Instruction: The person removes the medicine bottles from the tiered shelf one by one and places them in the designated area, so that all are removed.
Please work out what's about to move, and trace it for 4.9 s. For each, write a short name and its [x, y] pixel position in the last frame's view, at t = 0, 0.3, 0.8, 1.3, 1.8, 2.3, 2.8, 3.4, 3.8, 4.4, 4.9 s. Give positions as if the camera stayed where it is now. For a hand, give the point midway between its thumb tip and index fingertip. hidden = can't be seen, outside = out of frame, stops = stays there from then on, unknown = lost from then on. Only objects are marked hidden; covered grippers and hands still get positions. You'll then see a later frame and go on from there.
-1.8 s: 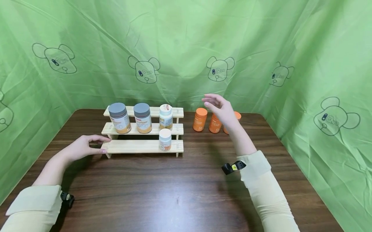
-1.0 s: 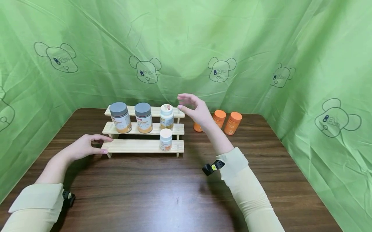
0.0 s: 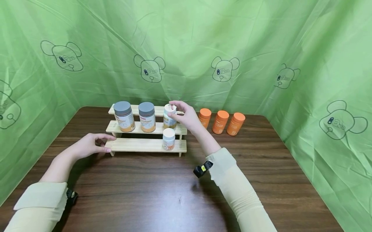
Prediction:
white bottle with yellow and blue label: [170, 116] [170, 116] [174, 115] [188, 118] [199, 121] [204, 128] [205, 134] stops
right hand: [167, 107] [168, 108] [172, 106] [188, 108] [200, 113] [205, 120] [207, 126] [206, 128] [206, 126] [204, 115] [193, 106]

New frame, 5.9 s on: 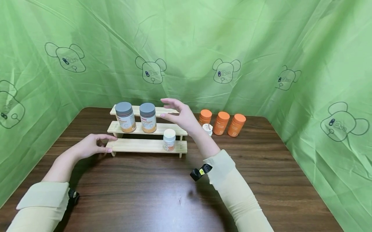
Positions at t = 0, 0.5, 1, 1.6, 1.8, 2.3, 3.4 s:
gray-capped supplement bottle: [148, 118] [148, 118] [148, 118] [148, 118] [148, 118] [150, 116] [167, 106]
right hand: [159, 107] [150, 107] [144, 107] [143, 109] [143, 110] [145, 107] [162, 95]

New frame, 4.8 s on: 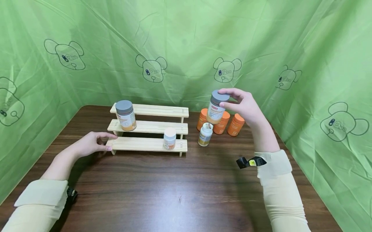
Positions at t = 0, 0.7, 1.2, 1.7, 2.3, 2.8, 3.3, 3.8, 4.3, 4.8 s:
gray-capped supplement bottle: hidden [226, 121] [225, 130] [222, 135] stops

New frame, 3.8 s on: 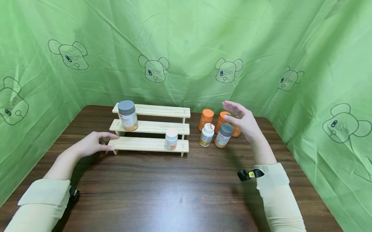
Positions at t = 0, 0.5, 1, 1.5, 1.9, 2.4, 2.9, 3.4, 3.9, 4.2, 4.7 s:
right hand: [224, 109] [214, 102] [197, 98] [175, 98] [157, 100] [143, 99] [136, 100] [130, 103] [125, 107] stops

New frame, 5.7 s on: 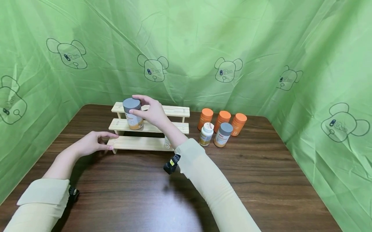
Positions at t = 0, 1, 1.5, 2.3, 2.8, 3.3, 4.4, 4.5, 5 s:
large gray-capped supplement bottle: [134, 114] [146, 108] [158, 105] [180, 105] [197, 108] [213, 111] [246, 120] [247, 122] [245, 128]
right hand: [128, 103] [142, 96] [156, 92] [181, 94] [199, 97] [218, 101] [255, 114] [256, 115] [254, 122]

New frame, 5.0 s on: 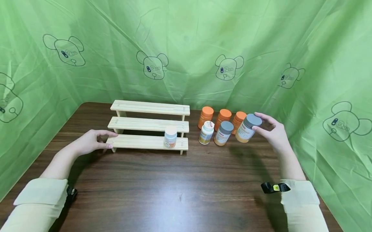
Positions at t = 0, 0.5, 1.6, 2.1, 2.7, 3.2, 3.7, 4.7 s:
large gray-capped supplement bottle: [248, 128] [244, 132] [240, 136] stops
right hand: [255, 121] [251, 126] [247, 129] [250, 124] [241, 118] [224, 115] [202, 117] [172, 124]

